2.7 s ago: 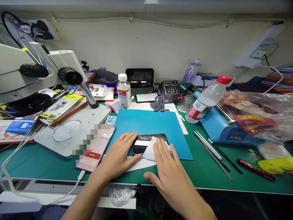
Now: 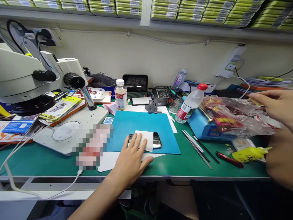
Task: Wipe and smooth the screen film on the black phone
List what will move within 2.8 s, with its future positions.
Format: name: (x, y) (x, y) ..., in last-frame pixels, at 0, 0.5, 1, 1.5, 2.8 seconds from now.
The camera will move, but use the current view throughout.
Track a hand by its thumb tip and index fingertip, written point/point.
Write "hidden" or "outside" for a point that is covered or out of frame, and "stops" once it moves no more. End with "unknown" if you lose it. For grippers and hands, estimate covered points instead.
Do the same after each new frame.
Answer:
white cleaning cloth: (145, 140) (142, 141) (139, 142) (142, 142) (157, 131)
small red and yellow snack packet: hidden hidden hidden (247, 103) (197, 218)
left hand: (152, 156)/(147, 140) (147, 158)/(146, 140) (149, 161)/(142, 142) (147, 153)/(143, 143) (195, 206)/outside

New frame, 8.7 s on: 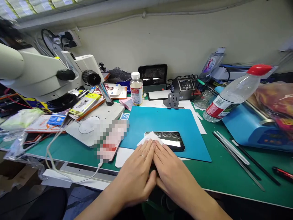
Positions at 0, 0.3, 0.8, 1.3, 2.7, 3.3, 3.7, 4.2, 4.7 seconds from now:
white cleaning cloth: (151, 139) (156, 135) (175, 138) (166, 135) (173, 139) (153, 133) (149, 131) (164, 131) (176, 131)
left hand: (153, 166)/(157, 142) (165, 161)/(166, 137) (189, 170)/(181, 141) (177, 165)/(171, 140) (188, 169)/(178, 141) (159, 157)/(155, 136) (156, 159)/(152, 137) (175, 157)/(169, 134) (186, 160)/(180, 136)
right hand: (151, 163)/(146, 142) (160, 162)/(156, 139) (180, 167)/(172, 142) (170, 165)/(163, 142) (182, 170)/(170, 143) (157, 159)/(149, 137) (155, 162)/(145, 139) (169, 157)/(162, 135) (179, 159)/(172, 137)

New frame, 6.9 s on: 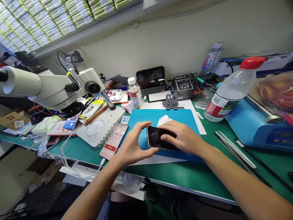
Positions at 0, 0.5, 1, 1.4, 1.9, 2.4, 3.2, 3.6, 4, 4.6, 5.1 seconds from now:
black phone: (162, 138) (164, 125) (161, 128) (162, 132) (162, 133) stops
left hand: (157, 148)/(152, 123) (171, 135)/(163, 110) (172, 145)/(162, 113) (175, 151)/(164, 115) (176, 155)/(164, 116) stops
right hand: (162, 136)/(157, 129) (161, 138)/(161, 113) (170, 147)/(165, 117) (165, 155)/(165, 120) (164, 156)/(166, 123) (164, 156)/(166, 122) (165, 161)/(167, 123) stops

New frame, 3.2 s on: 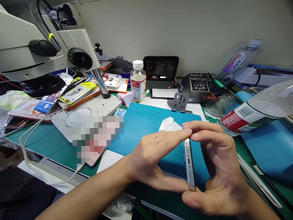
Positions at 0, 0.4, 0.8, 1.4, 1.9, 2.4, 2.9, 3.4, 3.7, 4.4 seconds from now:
white cleaning cloth: (170, 125) (170, 125) (170, 125) (170, 125) (170, 125) (170, 125) (170, 125) (170, 125) (170, 125) (154, 110)
black phone: (189, 163) (190, 164) (190, 164) (189, 163) (188, 162) (185, 158) (185, 158) (171, 161) (172, 161) (162, 160)
clear screen film with black border: hidden hidden (194, 162) (195, 162) (195, 162) (195, 158) (197, 153) (227, 129) (221, 127) (197, 121)
left hand: (203, 198)/(196, 131) (202, 197)/(198, 132) (203, 198)/(199, 133) (202, 197)/(198, 132) (204, 196)/(199, 131) (197, 188)/(191, 128) (194, 178)/(188, 123) (147, 159)/(142, 131) (155, 151)/(149, 129) (145, 104)/(145, 108)
right hand: (177, 195)/(193, 139) (177, 194)/(194, 139) (177, 191)/(195, 140) (177, 190)/(198, 140) (178, 192)/(197, 139) (185, 191)/(198, 133) (197, 179)/(207, 133) (239, 123)/(230, 102) (226, 120)/(248, 109) (211, 123)/(228, 105)

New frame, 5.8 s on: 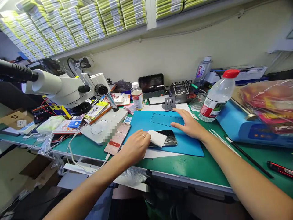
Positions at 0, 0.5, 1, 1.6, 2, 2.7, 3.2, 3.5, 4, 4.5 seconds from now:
white cleaning cloth: (157, 138) (151, 139) (149, 137) (163, 138) (167, 140) (167, 141) (164, 143) (163, 136) (151, 136) (161, 136)
left hand: (149, 139)/(150, 143) (160, 153)/(155, 135) (166, 154)/(152, 133) (188, 154)/(170, 133) (191, 157)/(172, 136) (186, 155)/(170, 137) (186, 158)/(169, 138) (183, 148)/(167, 131) (165, 146)/(155, 131) (179, 149)/(165, 132)
right hand: (171, 123)/(171, 109) (171, 117)/(166, 113) (174, 122)/(164, 122) (179, 121)/(175, 125) (177, 120)/(174, 125) unknown

